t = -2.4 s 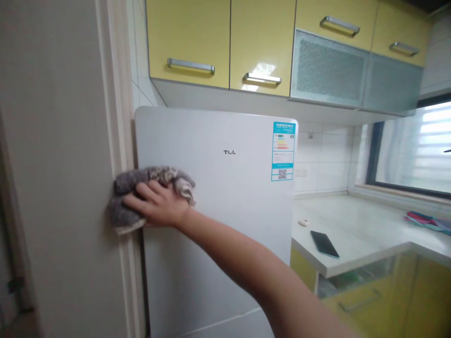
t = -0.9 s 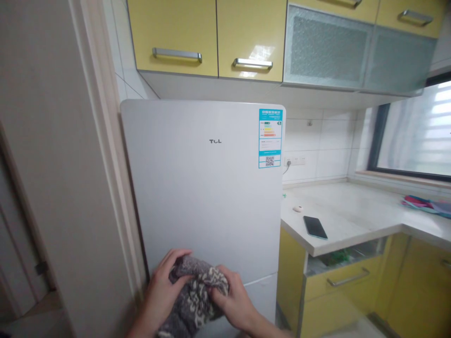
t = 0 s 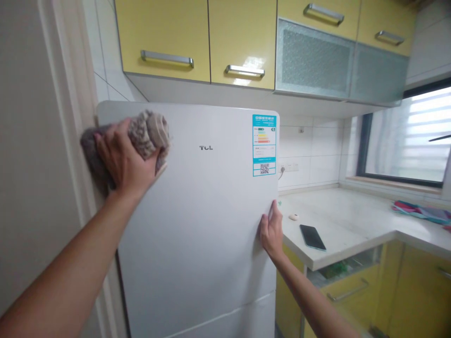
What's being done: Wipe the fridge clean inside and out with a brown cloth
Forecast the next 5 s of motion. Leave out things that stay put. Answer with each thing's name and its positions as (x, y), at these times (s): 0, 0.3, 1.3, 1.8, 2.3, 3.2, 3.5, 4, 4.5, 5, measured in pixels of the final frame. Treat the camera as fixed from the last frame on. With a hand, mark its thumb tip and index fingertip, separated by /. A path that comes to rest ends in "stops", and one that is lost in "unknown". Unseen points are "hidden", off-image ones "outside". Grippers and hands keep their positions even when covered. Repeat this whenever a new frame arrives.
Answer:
brown patterned cloth: (128, 150) (189, 153) (157, 255) (178, 334) (157, 110) (187, 301) (185, 158) (253, 209) (231, 280) (257, 131)
left hand: (168, 151)/(129, 125) (213, 164)/(208, 143) (166, 259)/(173, 253) outside (192, 116)/(156, 81) (187, 316)/(207, 306) (213, 163)/(193, 145) (263, 215)/(268, 208) (239, 285)/(251, 279) (274, 141)/(278, 129)
right hand: (266, 214)/(276, 200) (265, 216)/(278, 203) (266, 220)/(278, 205) (265, 220)/(277, 205) (265, 220)/(278, 205) (266, 226)/(275, 211) (266, 226)/(275, 212) unknown

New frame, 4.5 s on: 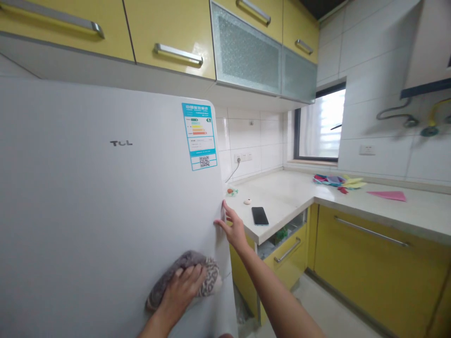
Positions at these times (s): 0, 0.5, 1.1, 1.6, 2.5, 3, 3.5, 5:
brown patterned cloth: (185, 280) (190, 121) (199, 291) (172, 324) (149, 317) outside (186, 175) (191, 313)
left hand: (193, 281)/(206, 271) (208, 131)/(211, 119) (203, 299)/(218, 292) (183, 325)/(198, 312) (164, 325)/(182, 310) (56, 123)/outside (188, 191)/(206, 179) (205, 321)/(217, 318)
right hand: (216, 219)/(222, 201) (217, 220)/(223, 203) (245, 276)/(240, 275) outside (232, 309)/(227, 294) (184, 214)/(189, 191) (193, 222)/(194, 202) (215, 221)/(204, 207)

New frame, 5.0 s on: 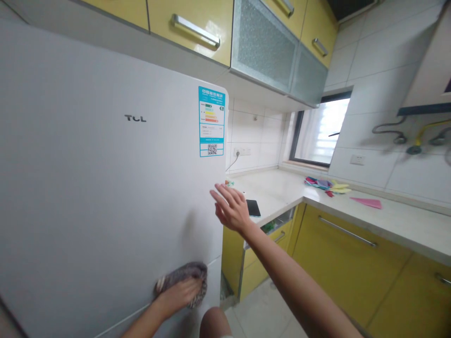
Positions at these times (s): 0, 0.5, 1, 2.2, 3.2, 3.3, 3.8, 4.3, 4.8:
brown patterned cloth: (183, 284) (103, 296) (57, 88) hidden (194, 143) (204, 158) (204, 89) (154, 64) (141, 215)
left hand: (195, 291)/(206, 289) (97, 299)/(134, 274) (127, 138)/(126, 104) unknown
right hand: (216, 206)/(209, 191) (207, 191)/(210, 174) (208, 191)/(209, 174) (210, 205)/(207, 197) (208, 188)/(206, 173) stops

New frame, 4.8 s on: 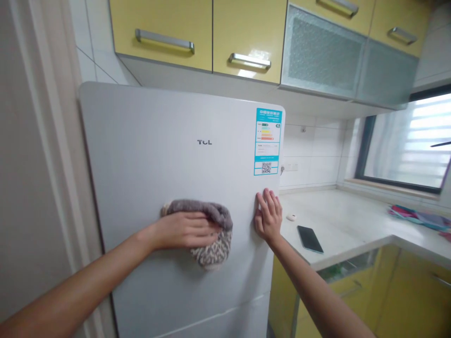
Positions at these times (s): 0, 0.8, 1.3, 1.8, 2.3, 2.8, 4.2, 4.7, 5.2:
brown patterned cloth: (201, 231) (166, 249) (169, 253) (148, 243) (184, 311) (174, 204) (274, 162) (275, 280) (224, 260)
left hand: (204, 234)/(214, 235) (167, 258)/(181, 251) (174, 268)/(187, 251) (153, 256)/(168, 244) (185, 326)/(195, 318) (186, 221)/(191, 205) (284, 176)/(293, 165) (285, 286)/(276, 279) (226, 266)/(237, 263)

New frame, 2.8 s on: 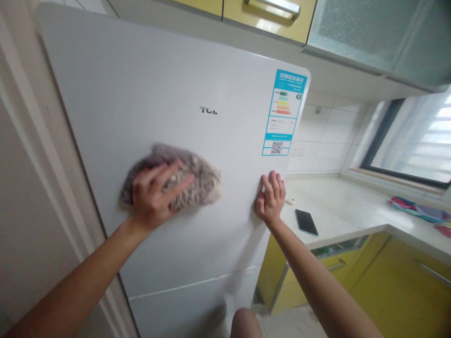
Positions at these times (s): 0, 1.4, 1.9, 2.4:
brown patterned cloth: (173, 180) (286, 141) (269, 255) (222, 237)
left hand: (186, 198)/(191, 182) (295, 158)/(307, 145) (278, 261)/(270, 254) (224, 242)/(236, 240)

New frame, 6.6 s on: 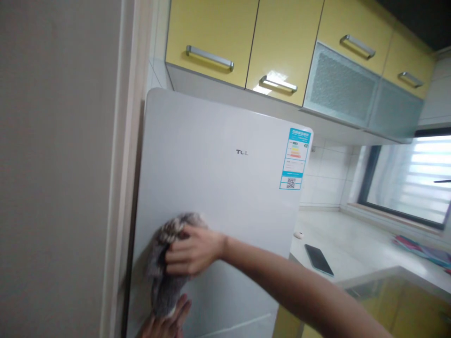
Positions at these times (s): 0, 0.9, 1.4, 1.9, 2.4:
brown patterned cloth: (173, 260) (253, 132) (236, 266) (299, 154) (278, 260)
right hand: (175, 272)/(173, 267) (244, 140)/(253, 124) (231, 274)/(229, 267) (291, 163)/(307, 150) (275, 259)/(272, 253)

